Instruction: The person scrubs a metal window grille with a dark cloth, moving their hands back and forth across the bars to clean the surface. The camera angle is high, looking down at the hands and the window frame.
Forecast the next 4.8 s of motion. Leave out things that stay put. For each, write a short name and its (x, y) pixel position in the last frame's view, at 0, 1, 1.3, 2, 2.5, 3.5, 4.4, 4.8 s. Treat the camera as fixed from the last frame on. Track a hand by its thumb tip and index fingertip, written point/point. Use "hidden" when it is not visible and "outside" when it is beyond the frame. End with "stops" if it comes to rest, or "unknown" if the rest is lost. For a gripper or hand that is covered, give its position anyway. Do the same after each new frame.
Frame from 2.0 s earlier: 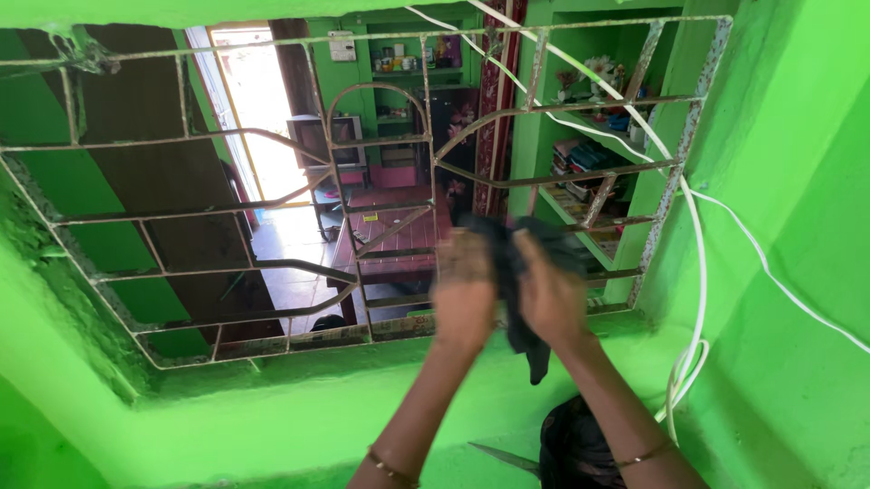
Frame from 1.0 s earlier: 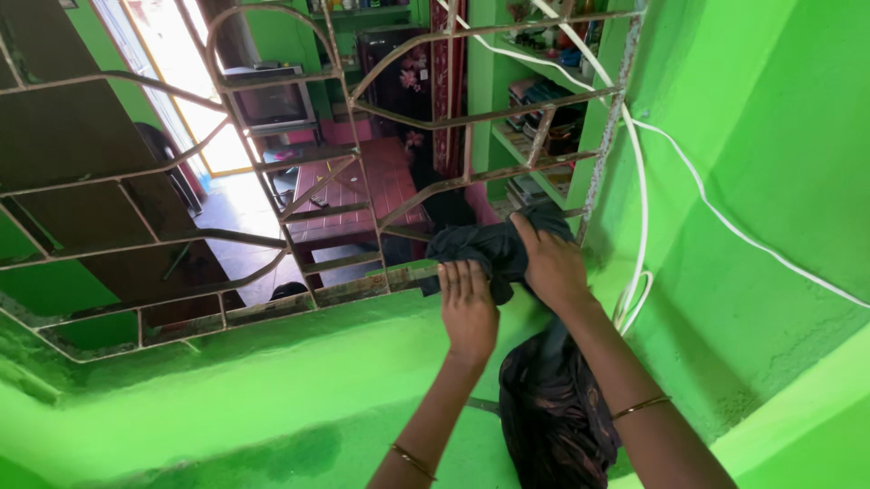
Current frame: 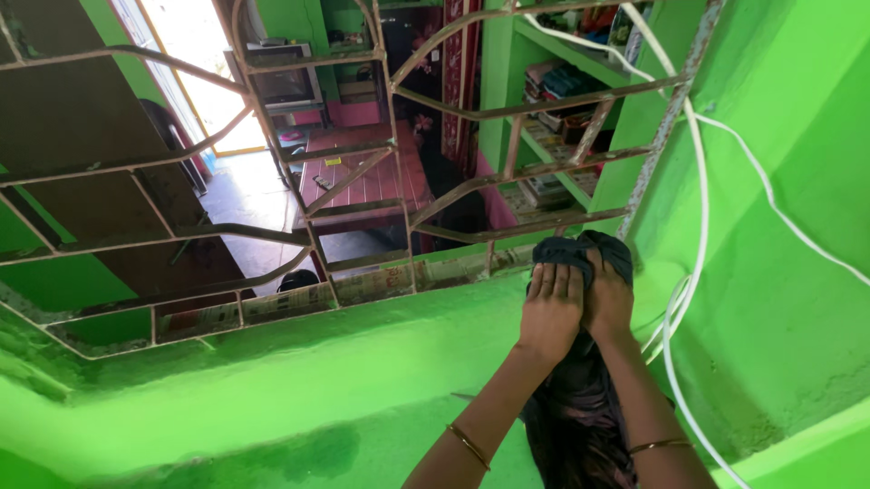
dark cleaning cloth: (582, 261) (493, 289) (425, 271) (419, 297) (362, 322) (377, 281) (365, 221) (359, 214)
left hand: (570, 299)/(570, 265) (485, 291)/(480, 261) (409, 291)/(393, 259) (420, 327)/(408, 300) (351, 335)/(338, 306) (350, 290)/(342, 257) (325, 219)/(303, 170) (332, 228)/(304, 175)
right hand: (577, 278)/(590, 248) (507, 294)/(503, 259) (441, 288)/(437, 253) (443, 334)/(441, 293) (387, 334)/(374, 297) (394, 287)/(369, 236) (378, 218)/(353, 178) (374, 233)/(348, 184)

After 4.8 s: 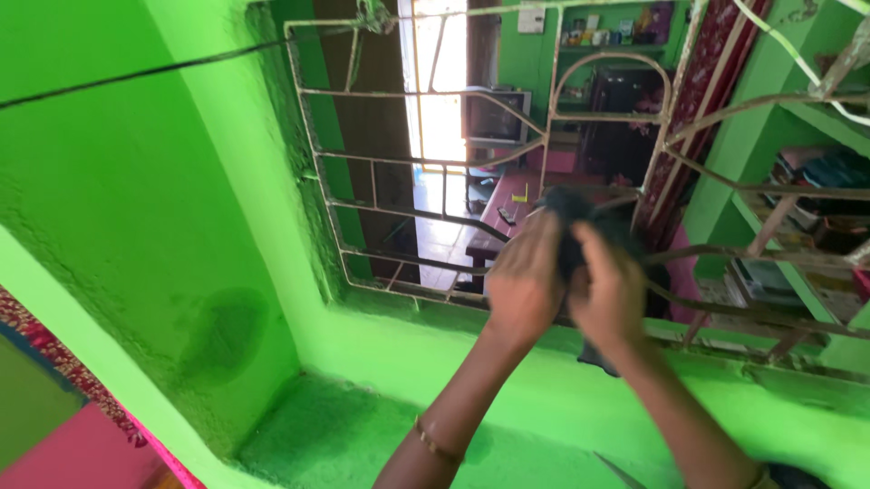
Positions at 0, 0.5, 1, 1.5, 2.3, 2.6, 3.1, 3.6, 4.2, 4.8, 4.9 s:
dark cleaning cloth: (578, 247) (482, 300) (436, 277) (393, 269) (391, 254) (340, 268) (356, 282) (401, 283) (433, 317) (368, 306) (364, 294)
left hand: (553, 252)/(548, 206) (465, 243)/(469, 212) (414, 270)/(416, 223) (381, 256)/(393, 214) (364, 269)/(353, 223) (320, 268)/(306, 236) (346, 303)/(338, 278) (386, 322)/(387, 291) (415, 305)/(422, 284) (321, 280)/(315, 266) (351, 274)/(342, 257)
right hand: (582, 266)/(577, 221) (480, 252)/(478, 235) (450, 272)/(436, 228) (408, 250)/(409, 205) (385, 240)/(377, 207) (345, 255)/(332, 207) (343, 277)/(313, 237) (401, 298)/(398, 260) (442, 317)/(456, 282) (393, 297)/(413, 270) (375, 292)/(400, 264)

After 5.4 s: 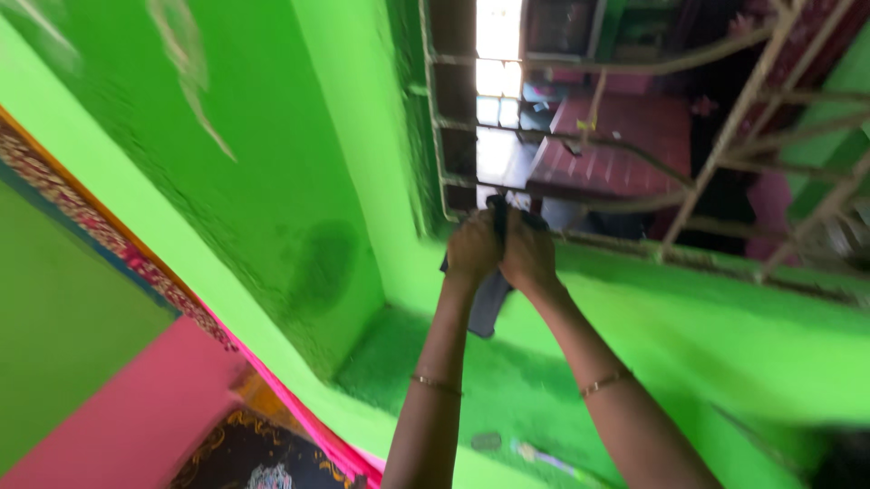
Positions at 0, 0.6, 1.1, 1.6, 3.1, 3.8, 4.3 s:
dark cleaning cloth: (496, 247) (577, 261) (637, 268) (757, 292) outside outside outside
left hand: (491, 224)/(491, 208) (565, 272)/(560, 258) (627, 277)/(625, 262) (746, 299)/(748, 287) outside outside outside
right hand: (495, 238)/(508, 209) (581, 267)/(584, 235) (654, 282)/(653, 243) (771, 314)/(782, 268) outside outside outside

